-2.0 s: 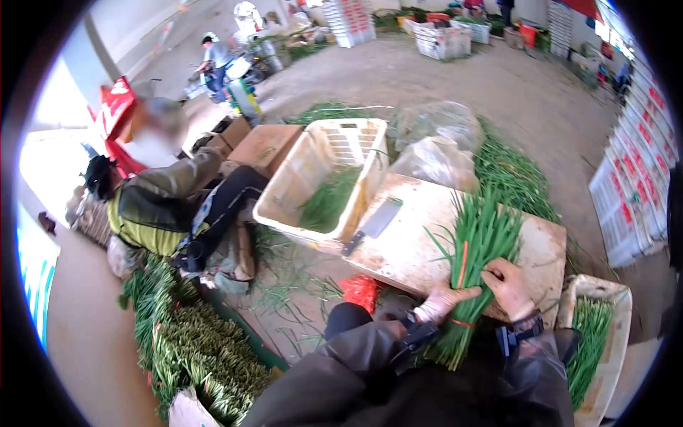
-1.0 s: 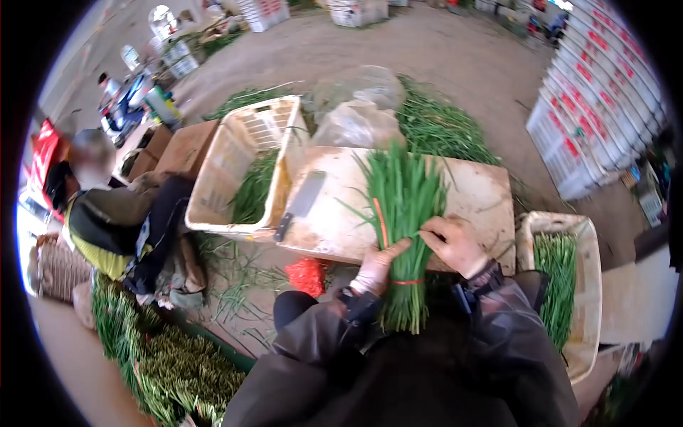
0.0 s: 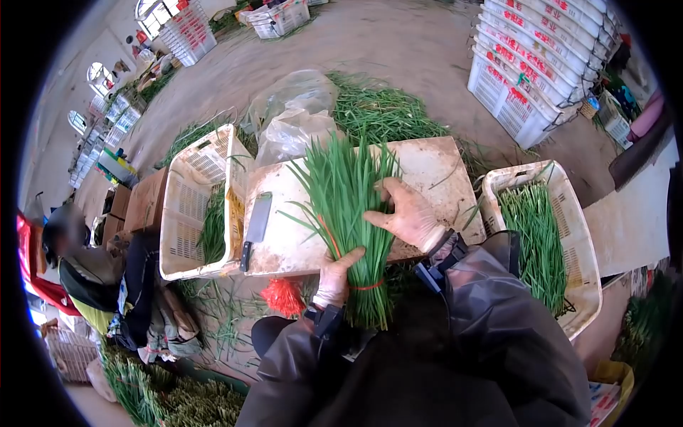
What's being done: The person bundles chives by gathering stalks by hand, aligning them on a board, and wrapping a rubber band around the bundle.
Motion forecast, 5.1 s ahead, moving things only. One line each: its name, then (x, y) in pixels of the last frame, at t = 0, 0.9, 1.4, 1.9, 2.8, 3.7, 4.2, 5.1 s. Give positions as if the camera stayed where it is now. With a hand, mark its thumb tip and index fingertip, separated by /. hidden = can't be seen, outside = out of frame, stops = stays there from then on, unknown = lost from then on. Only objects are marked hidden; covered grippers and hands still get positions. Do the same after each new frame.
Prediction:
bundle of green chives tied with a red band: (354, 230) (354, 231) (349, 229) (352, 229) (347, 230) (348, 232) (328, 235) (364, 236)
right hand: (372, 214)/(383, 185) (369, 213)/(375, 203) (407, 203)/(404, 192) (380, 214)/(382, 182) (381, 187)/(399, 160) (374, 216)/(383, 213) (420, 234)/(420, 208) (380, 253)/(368, 261)

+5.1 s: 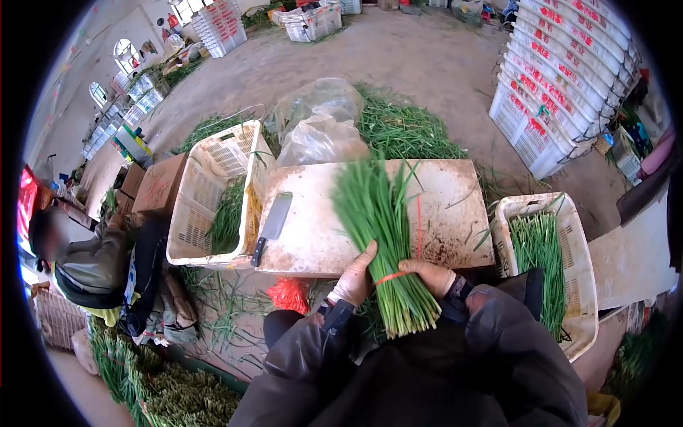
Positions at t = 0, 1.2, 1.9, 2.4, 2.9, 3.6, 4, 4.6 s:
bundle of green chives tied with a red band: (384, 246) (393, 243) (403, 254) (401, 258) (396, 254) (407, 270) stops
left hand: (370, 242)/(390, 244) (389, 253)/(388, 247) (401, 268)/(397, 258) (394, 268)/(391, 260) (383, 257)/(383, 254) (398, 271)/(398, 265) (394, 275)/(395, 269) (389, 270)/(389, 270)
right hand: (398, 264)/(384, 270) (435, 198)/(443, 170) (441, 195)/(457, 163) (456, 188)/(457, 181) (441, 209)/(445, 202) (423, 205)/(436, 181) (453, 214)/(455, 213) (465, 190)/(468, 184)

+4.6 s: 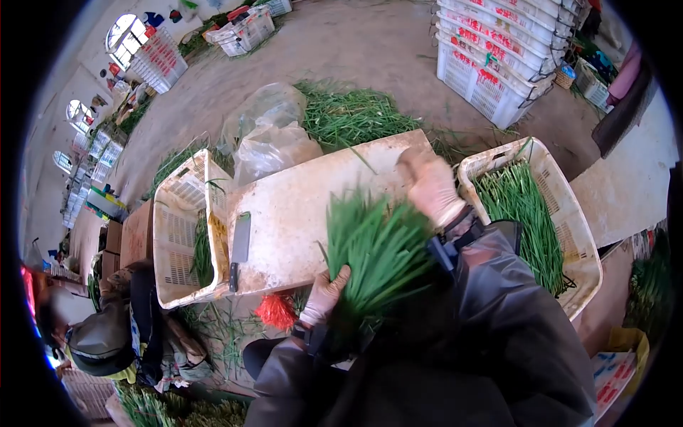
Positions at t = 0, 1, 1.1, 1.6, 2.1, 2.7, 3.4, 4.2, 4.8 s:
bundle of green chives tied with a red band: (369, 267) (346, 247) (353, 254) (332, 258) (325, 301) (445, 279) (412, 296) (387, 335) (380, 325)
left hand: (347, 269)/(352, 267) (335, 261)/(340, 256) (349, 275)/(347, 252) (332, 286)/(330, 265) (288, 302)/(304, 282) (345, 318)/(375, 310) (420, 337)/(375, 298) (417, 347)/(393, 322) (409, 349)/(391, 327)
right hand: (403, 168)/(405, 160) (360, 222)/(347, 202) (368, 215)/(355, 207) (422, 168)/(419, 162) (382, 285)/(368, 259) (444, 299)/(424, 260) (414, 314)/(408, 275) (413, 340)/(398, 282) (402, 323)/(391, 316)

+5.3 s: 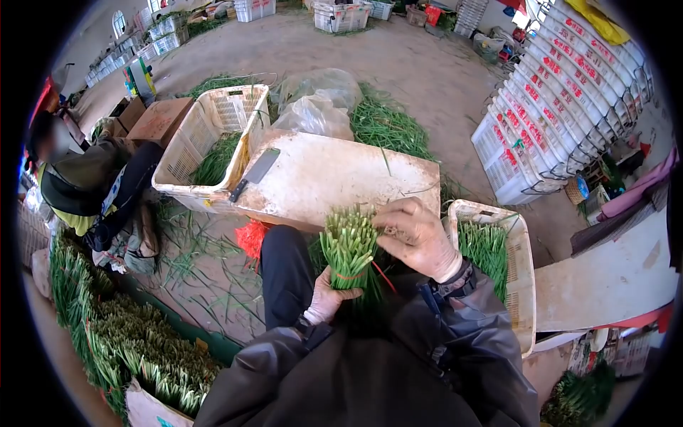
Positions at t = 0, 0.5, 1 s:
right hand: (383, 237)/(382, 222) (397, 238)/(402, 233) (385, 261)/(381, 250)

